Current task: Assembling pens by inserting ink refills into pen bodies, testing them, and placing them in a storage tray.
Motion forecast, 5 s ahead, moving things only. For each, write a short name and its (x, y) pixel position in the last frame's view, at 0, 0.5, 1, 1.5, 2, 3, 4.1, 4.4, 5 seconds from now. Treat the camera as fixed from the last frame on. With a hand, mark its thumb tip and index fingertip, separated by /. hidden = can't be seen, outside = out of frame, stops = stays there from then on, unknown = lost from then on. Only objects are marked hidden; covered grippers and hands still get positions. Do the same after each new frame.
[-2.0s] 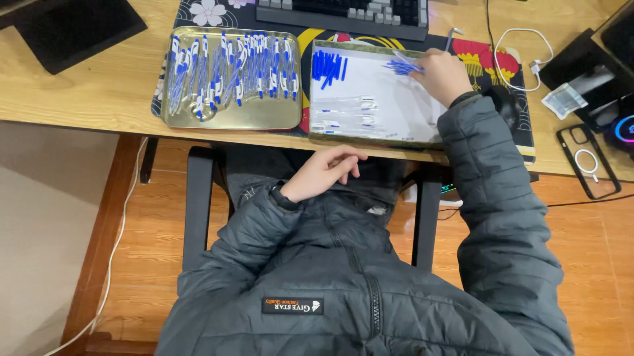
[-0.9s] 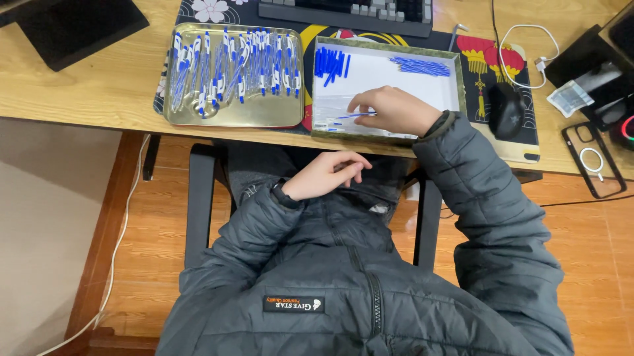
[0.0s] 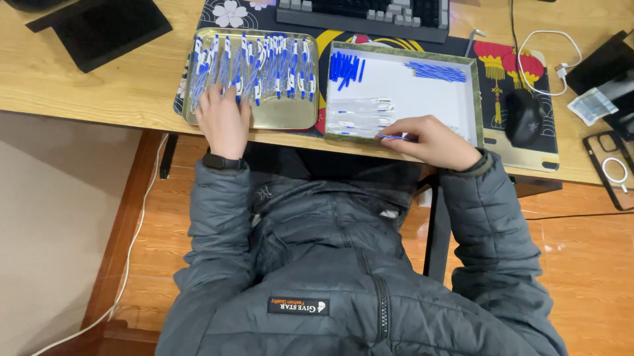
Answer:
thin blue ink refill: (396, 137) (397, 139) (408, 145) (408, 132) (393, 145) (382, 163) (372, 170) (394, 160) (419, 147)
clear pen barrel with white clip: (220, 77) (294, 70) (384, 154) (349, 135) (340, 129) (348, 135) (347, 133) (358, 145) (360, 156)
blue pen plunger: (269, 121) (335, 132) (402, 143) (359, 119) (352, 112) (329, 111) (330, 111) (344, 132) (368, 143)
left hand: (246, 102)/(235, 90) (267, 99)/(267, 94) (360, 165)/(372, 162) (348, 139)/(356, 139) (339, 130)/(339, 128) (343, 132)/(342, 120) (346, 131)/(343, 123) (357, 148)/(353, 129) (368, 162)/(364, 150)
right hand: (383, 142)/(375, 136) (381, 139)/(379, 148) (387, 149)/(385, 142) (402, 130)/(386, 133) (378, 141)/(377, 133) (362, 149)/(359, 144) (357, 151)/(353, 143) (372, 149)/(368, 146) (400, 145)/(388, 143)

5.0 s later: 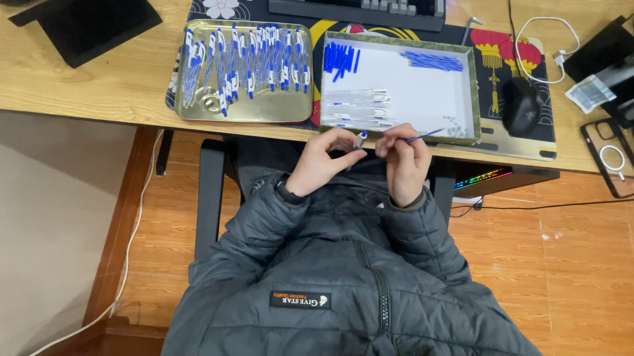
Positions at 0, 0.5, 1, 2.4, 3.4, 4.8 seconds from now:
thin blue ink refill: (416, 137) (396, 147) (427, 157) (406, 144) (362, 27) (366, 96)
clear pen barrel with white clip: (356, 147) (350, 152) (363, 155) (355, 156) (321, 128) (319, 131)
blue pen plunger: (364, 134) (366, 144) (388, 148) (377, 151) (351, 53) (358, 60)
left hand: (364, 154)/(360, 141) (361, 155)/(361, 146) (365, 161)/(372, 157) (362, 161)/(367, 154) (336, 126)/(341, 120) (285, 152)/(291, 120)
right hand: (396, 136)/(384, 134) (363, 146)/(368, 137) (394, 143)/(398, 140) (378, 141)/(375, 140) (348, 50)/(357, 60) (331, 130)/(322, 124)

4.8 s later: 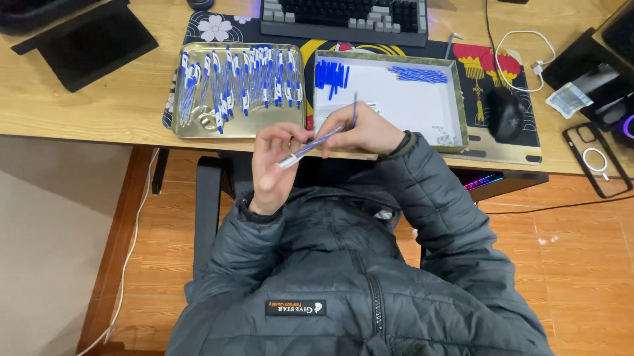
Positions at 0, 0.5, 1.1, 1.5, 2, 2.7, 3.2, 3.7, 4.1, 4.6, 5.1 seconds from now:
thin blue ink refill: (355, 112) (393, 90) (428, 40) (353, 99) (358, 97) (446, 85) (419, 100) (393, 81) (410, 90) (430, 75) (416, 106)
clear pen barrel with white clip: (311, 146) (355, 120) (392, 58) (345, 108) (352, 119) hidden hidden hidden hidden hidden hidden
thin blue ink refill: (317, 142) (354, 126) (338, 121) (315, 115) (324, 108) (341, 113) (354, 122) (380, 74) hidden hidden hidden
left hand: (279, 167)/(284, 137) (346, 161)/(345, 154) (338, 146)/(339, 144) (321, 134)/(324, 131) (324, 136)/(326, 132) (334, 140)/(335, 140) (346, 149)/(347, 147) (339, 145)/(349, 145) (340, 146)/(350, 148) (304, 128)/(312, 123) (234, 117)/(233, 113)
right hand: (322, 145)/(314, 139) (351, 119)/(347, 113) (393, 43)/(380, 57) (345, 114)/(348, 109) (339, 111)/(337, 108) (426, 99)/(433, 99) (402, 104)/(400, 111) (383, 88)/(386, 78) (420, 81)/(424, 86) (421, 78)/(429, 71) (405, 113)/(400, 107)

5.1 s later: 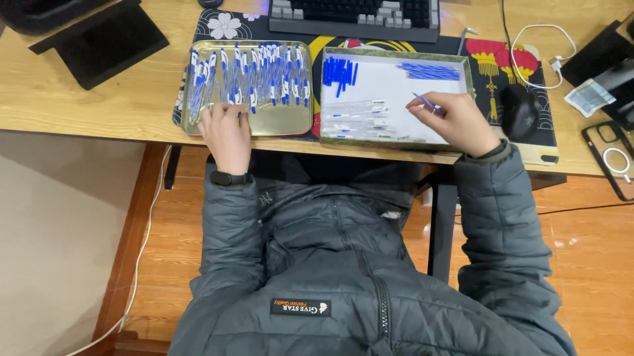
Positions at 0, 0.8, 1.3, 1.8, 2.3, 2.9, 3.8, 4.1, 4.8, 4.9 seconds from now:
thin blue ink refill: (427, 103) (400, 154) (393, 159) (390, 163) (375, 164) (365, 174) (387, 159) (391, 161) (369, 173) (378, 171)
clear pen barrel with white clip: hidden hidden hidden (230, 92) (339, 148) (331, 141) (333, 134) (331, 130) (345, 143) (349, 149)
blue pen plunger: hidden hidden hidden (214, 107) (303, 130) (338, 120) (338, 117) (336, 112) (334, 124) (342, 129)
left hand: (244, 114)/(243, 110) (217, 108)/(215, 97) (224, 116)/(219, 110) (218, 105)/(205, 85) (309, 134)/(304, 113) (337, 151)/(342, 146) (339, 140)/(344, 135) (323, 130)/(341, 126) (345, 143)/(345, 134) (349, 149)/(347, 137)
right hand: (416, 110)/(410, 104) (381, 159)/(374, 157) (376, 163)/(368, 163) (372, 167)/(363, 169) (368, 169)/(357, 156) (355, 174)/(341, 175) (371, 151)/(367, 145) (373, 151)/(367, 146) (354, 156)/(349, 149) (358, 156)/(354, 148)

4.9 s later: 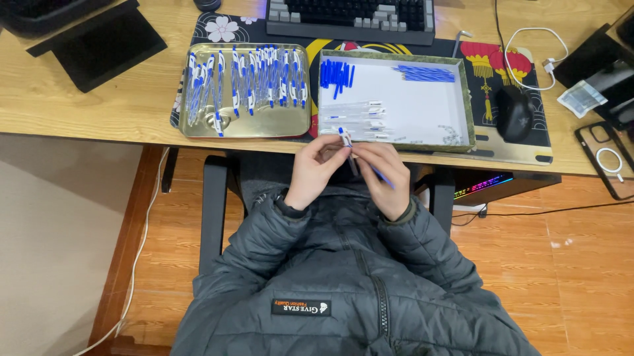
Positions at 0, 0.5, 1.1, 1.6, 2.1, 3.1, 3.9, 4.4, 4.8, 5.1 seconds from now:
thin blue ink refill: (377, 171) (395, 147) (390, 152) (423, 142) (399, 146) (415, 88) (362, 79) (331, 106) (336, 140) (393, 89)
clear pen barrel with white clip: (349, 150) (353, 157) (354, 162) (359, 162) (345, 161) (302, 134) (308, 133) (299, 149) (282, 142) (347, 114)
blue pen plunger: (341, 131) (348, 148) (367, 152) (386, 145) (372, 160) (384, 98) (356, 73) stops
thin blue ink refill: hidden hidden hidden hidden hidden hidden hidden hidden (295, 145) (345, 116)
left hand: (349, 150)/(346, 138) (357, 161)/(352, 149) (362, 167)/(354, 158) (364, 168)/(364, 158) (364, 164)/(365, 160) (316, 129)/(322, 123) (324, 129)/(327, 127) (283, 124)/(306, 145) (239, 127)/(266, 132) (311, 144)/(324, 144)
right hand: (358, 156)/(354, 149) (378, 149)/(374, 141) (365, 158)/(366, 147) (397, 140)/(392, 135) (377, 150)/(375, 147) (385, 98)/(391, 90) (357, 80)/(360, 84) (327, 110)/(319, 111) (318, 154)/(308, 149) (364, 100)/(356, 95)

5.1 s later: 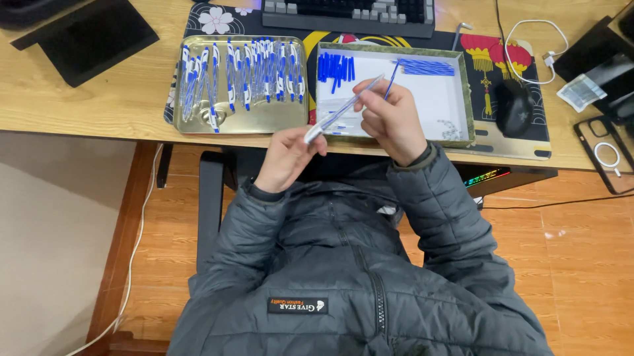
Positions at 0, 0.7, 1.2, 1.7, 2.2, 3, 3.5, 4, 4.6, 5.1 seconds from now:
thin blue ink refill: (390, 82) (463, 51) (444, 54) (456, 87) (370, 113) (360, 103) (355, 98) (356, 100) (373, 105) (378, 118)
clear pen barrel with white clip: (344, 108) (439, 41) (436, 36) (446, 72) (357, 102) (347, 96) (342, 94) (347, 102) stops
thin blue ink refill: (342, 110) (358, 120) (355, 113) (360, 111) (365, 114) (416, 61) hidden hidden hidden hidden
left hand: (307, 139)/(320, 139) (349, 146)/(353, 147) (346, 143)/(350, 143) (350, 142)/(354, 143) (347, 144)/(355, 132) (345, 140)/(357, 139) (349, 147)/(362, 151) (344, 143)/(357, 145) (219, 109)/(207, 106) (218, 120)/(206, 123)
right hand: (361, 93)/(353, 88) (444, 38)/(434, 38) (401, 62)/(402, 64) (443, 96)/(445, 96) (359, 117)/(353, 113) (428, 68)/(434, 63) (362, 108)/(358, 95) (358, 111)/(353, 104) (362, 114)/(360, 110) (364, 128)/(360, 124)

